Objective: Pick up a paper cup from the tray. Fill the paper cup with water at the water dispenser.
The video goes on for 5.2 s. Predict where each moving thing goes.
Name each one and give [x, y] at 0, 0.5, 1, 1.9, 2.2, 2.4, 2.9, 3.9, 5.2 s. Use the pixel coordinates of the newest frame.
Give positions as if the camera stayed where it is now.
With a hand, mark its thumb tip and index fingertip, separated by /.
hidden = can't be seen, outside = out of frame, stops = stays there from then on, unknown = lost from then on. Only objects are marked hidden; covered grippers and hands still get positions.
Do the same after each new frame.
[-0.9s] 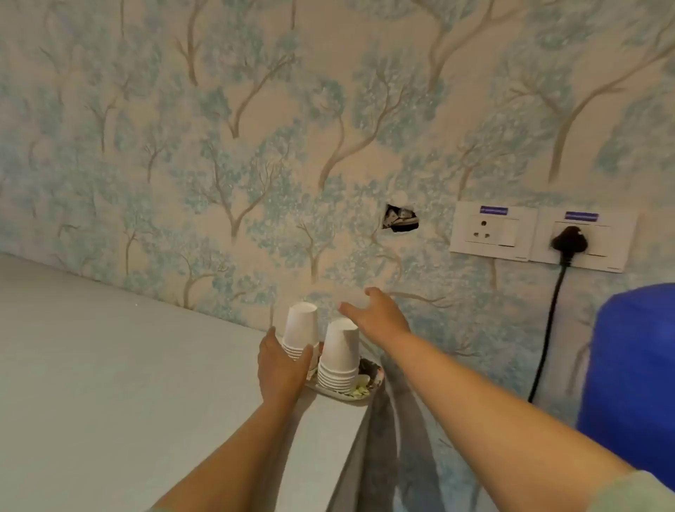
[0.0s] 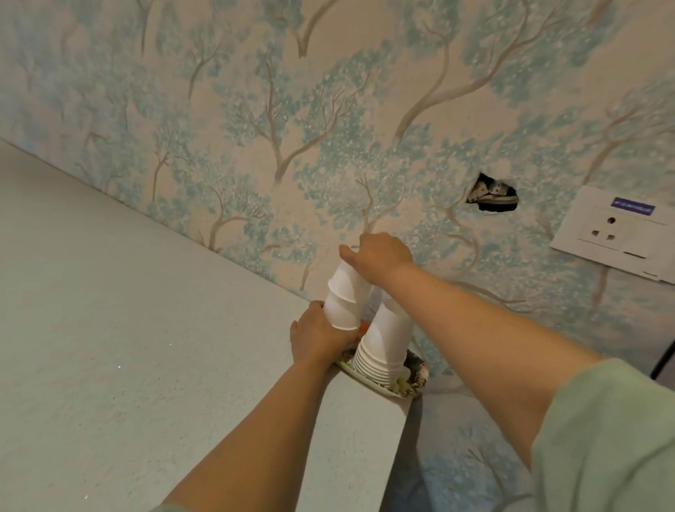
white paper cup: [351, 278] [396, 282] outside hidden hidden hidden hidden outside outside
left hand: [374, 322]/[340, 316] [376, 362]/[329, 324] outside/[293, 486] unknown
right hand: [342, 242]/[364, 247] [411, 230]/[423, 249] [566, 503]/[499, 494] unknown

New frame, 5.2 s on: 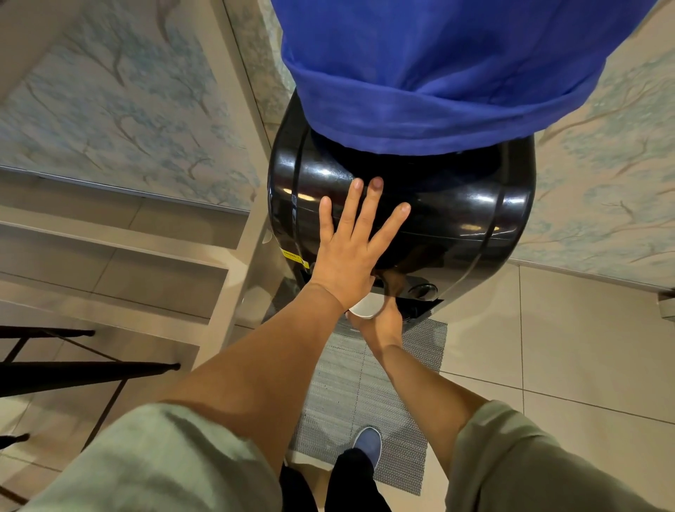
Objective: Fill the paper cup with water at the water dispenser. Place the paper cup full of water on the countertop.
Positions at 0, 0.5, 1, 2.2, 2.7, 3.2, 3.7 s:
white paper cup: [367, 305] [364, 310] [365, 332] outside hidden outside outside
left hand: [360, 263]/[398, 197] [362, 270]/[397, 196] [339, 287]/[389, 207] outside outside outside outside
right hand: [346, 312]/[375, 291] [347, 319]/[372, 298] [346, 350]/[379, 316] outside unknown

